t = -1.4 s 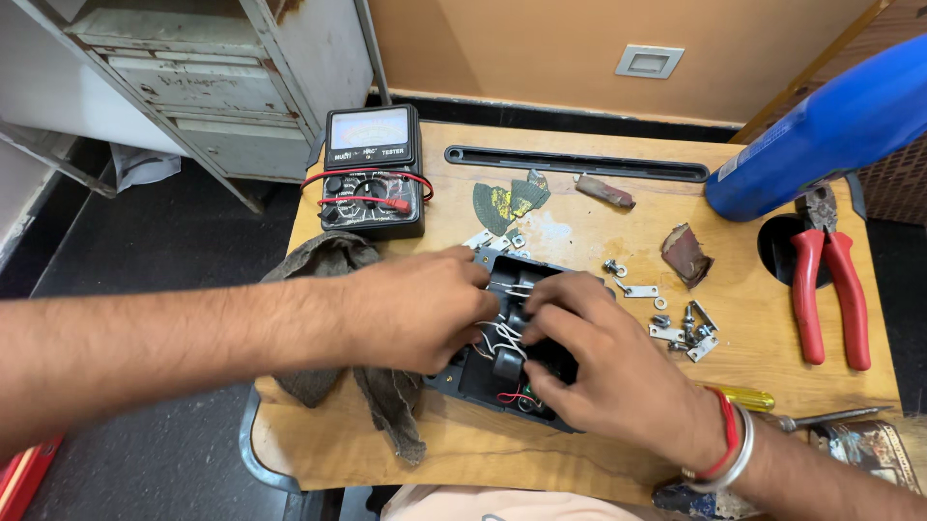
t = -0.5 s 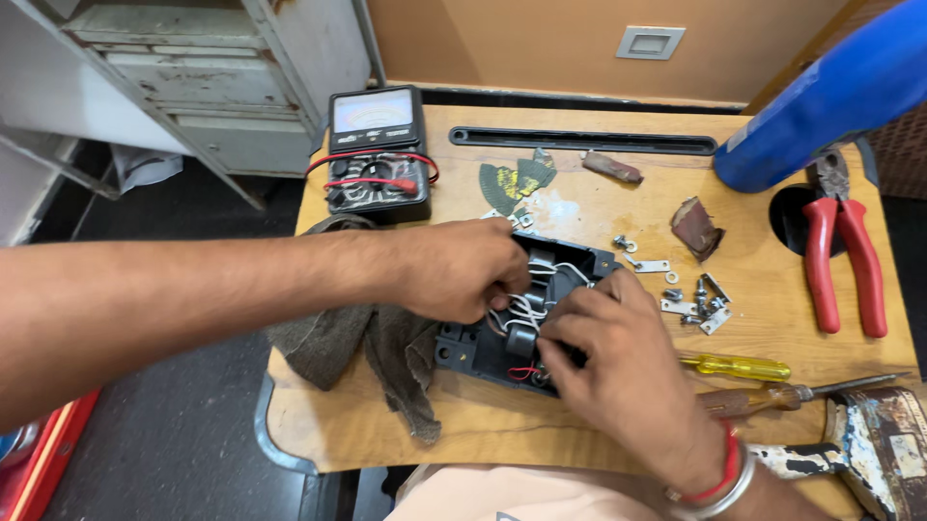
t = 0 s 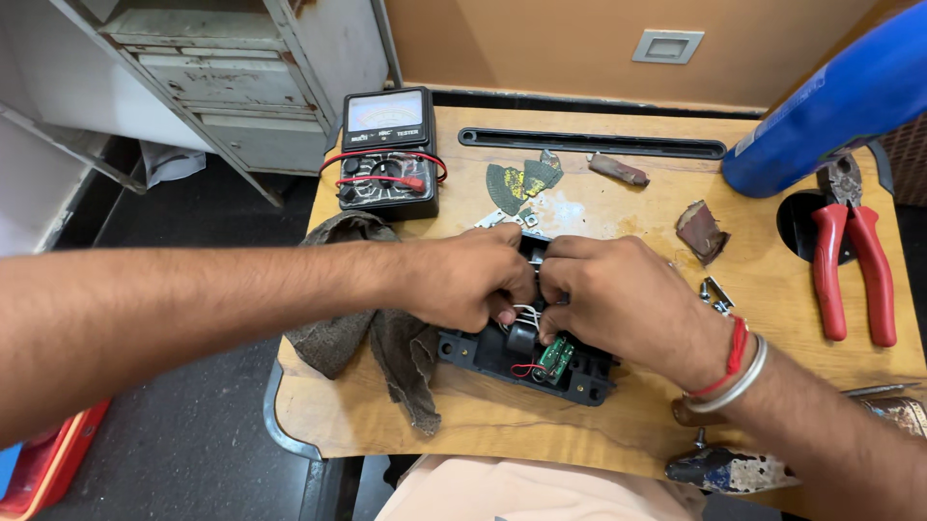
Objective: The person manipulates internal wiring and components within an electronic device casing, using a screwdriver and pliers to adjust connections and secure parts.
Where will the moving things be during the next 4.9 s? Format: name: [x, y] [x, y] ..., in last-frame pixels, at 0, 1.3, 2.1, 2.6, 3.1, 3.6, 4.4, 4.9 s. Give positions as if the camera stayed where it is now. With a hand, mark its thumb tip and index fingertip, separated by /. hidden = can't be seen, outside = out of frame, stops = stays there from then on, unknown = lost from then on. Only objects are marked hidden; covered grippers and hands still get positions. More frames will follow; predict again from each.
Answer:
left hand: [499, 319]/[501, 315] [501, 330]/[496, 324] [486, 338]/[493, 324] [481, 339]/[484, 323] [489, 333]/[491, 320] [478, 338]/[480, 323] [517, 420]/[508, 317] [512, 403]/[510, 319]
right hand: [543, 335]/[554, 300] [553, 351]/[552, 322] [547, 341]/[556, 325] [555, 354]/[547, 328] [552, 357]/[553, 341] [559, 347]/[560, 335] [549, 352]/[555, 334] [546, 346]/[558, 340]

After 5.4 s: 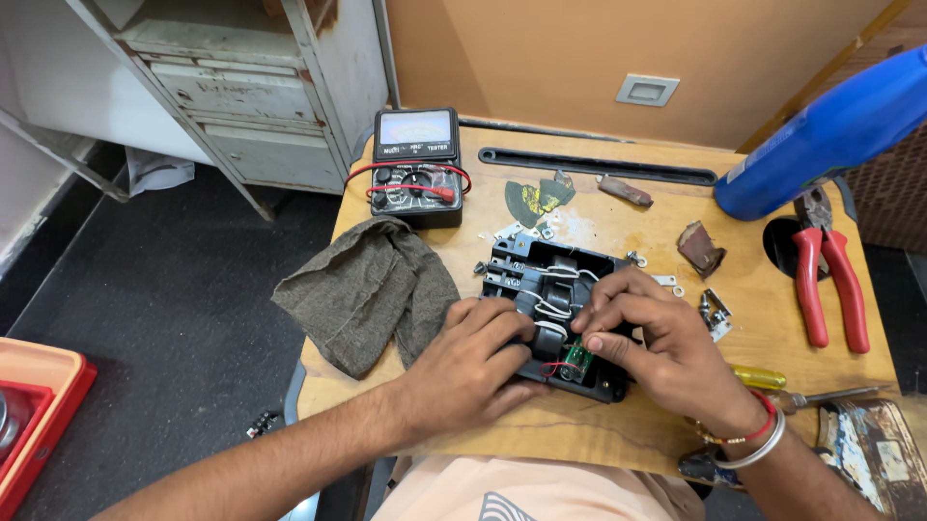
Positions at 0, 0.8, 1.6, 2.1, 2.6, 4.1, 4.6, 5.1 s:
left hand: [536, 399]/[525, 353] [541, 396]/[556, 318] [540, 397]/[552, 323] [542, 396]/[554, 334] [540, 396]/[539, 351] [542, 391]/[545, 335] stops
right hand: [589, 341]/[595, 341] [579, 331]/[588, 345] [588, 337]/[603, 353] [588, 336]/[595, 353] [584, 333]/[601, 352] [630, 300]/[626, 277] [621, 325]/[615, 307] [597, 314]/[629, 312]

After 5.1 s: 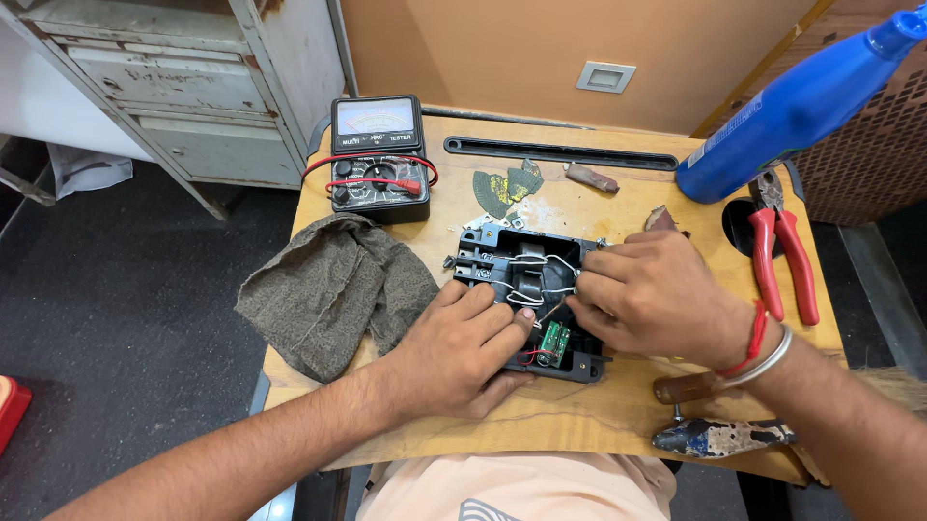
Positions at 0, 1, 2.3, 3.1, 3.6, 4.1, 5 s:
left hand: [525, 383]/[526, 322] [524, 384]/[528, 314] [568, 305]/[557, 304] [564, 302]/[547, 297] [558, 303]/[542, 302] [546, 312]/[539, 305] [534, 320]/[549, 305]
right hand: [575, 304]/[606, 300] [575, 296]/[595, 306] [586, 308]/[580, 307] [592, 310]/[590, 302] [583, 296]/[591, 290] [572, 297]/[606, 286] [604, 291]/[601, 275]

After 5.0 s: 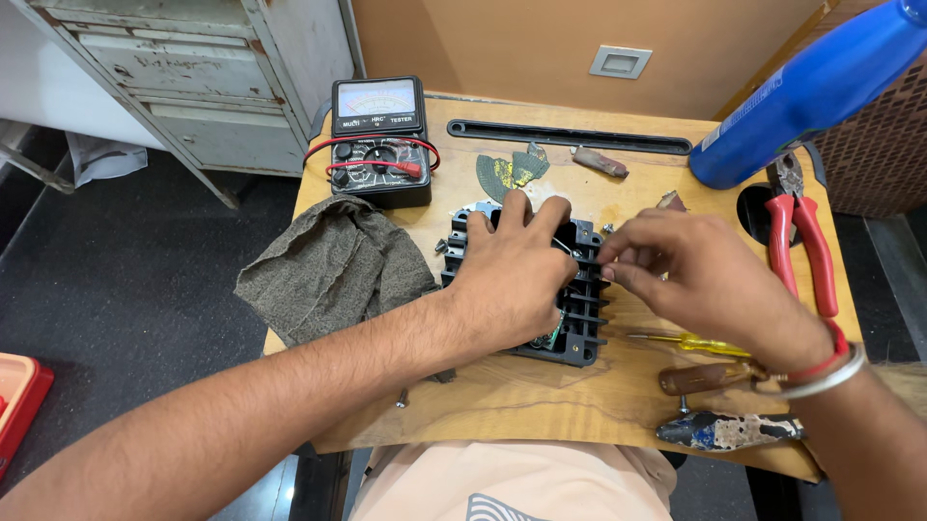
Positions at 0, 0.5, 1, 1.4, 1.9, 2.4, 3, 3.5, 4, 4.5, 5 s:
black plastic device casing with wiring: [523, 287] [533, 293] [540, 280] [547, 282] [540, 283] [545, 282] [537, 291] [538, 294] stops
red-handled pliers: [795, 223] [795, 223] [795, 223] [795, 223] [826, 222] [755, 210] [662, 208] [664, 215] [653, 214] [672, 199] [682, 176]
left hand: [539, 308]/[554, 293] [552, 282]/[556, 277] [544, 306]/[553, 269] [543, 302]/[548, 261] [538, 306]/[545, 262] [530, 288]/[554, 248] [517, 292]/[547, 245] [525, 296]/[550, 247] [534, 306]/[551, 255] stops
right hand: [612, 278]/[610, 261] [645, 300]/[637, 287] [637, 288]/[625, 272] [819, 287]/[751, 268] [822, 316]/[765, 262] [831, 244]/[809, 129] [726, 216]/[665, 114] [722, 200]/[716, 166] [703, 255]/[689, 191] [700, 232]/[665, 153] [761, 147]/[727, 45]

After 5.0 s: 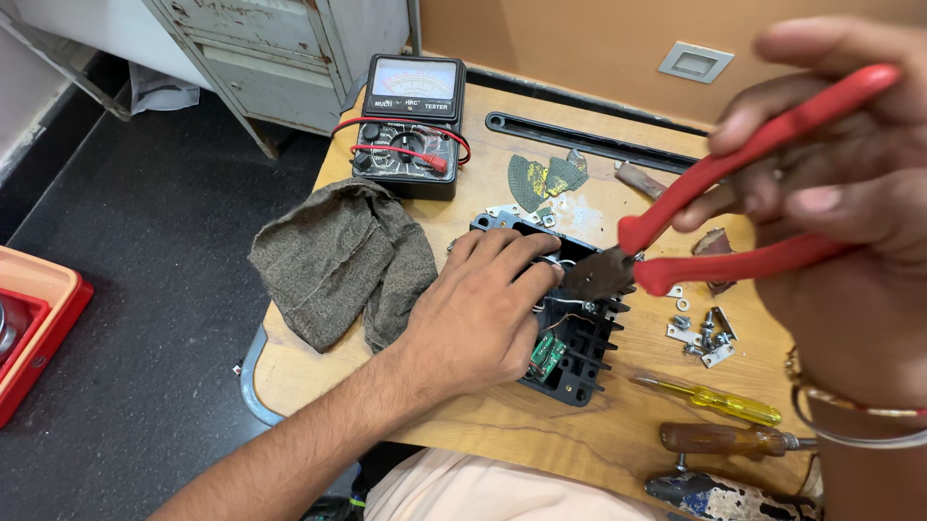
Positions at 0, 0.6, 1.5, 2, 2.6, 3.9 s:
red-handled pliers: [688, 232] [647, 273] [606, 262] [600, 288] [609, 304] hidden
left hand: [523, 319]/[550, 275] [522, 320]/[551, 276] [518, 317]/[548, 267] [517, 312]/[550, 238] [517, 313]/[547, 238] [520, 317]/[553, 264]
right hand: [795, 210]/[780, 82] [732, 283]/[678, 134] [701, 243]/[688, 163] [699, 294]/[694, 194] [693, 307]/[715, 222] unknown

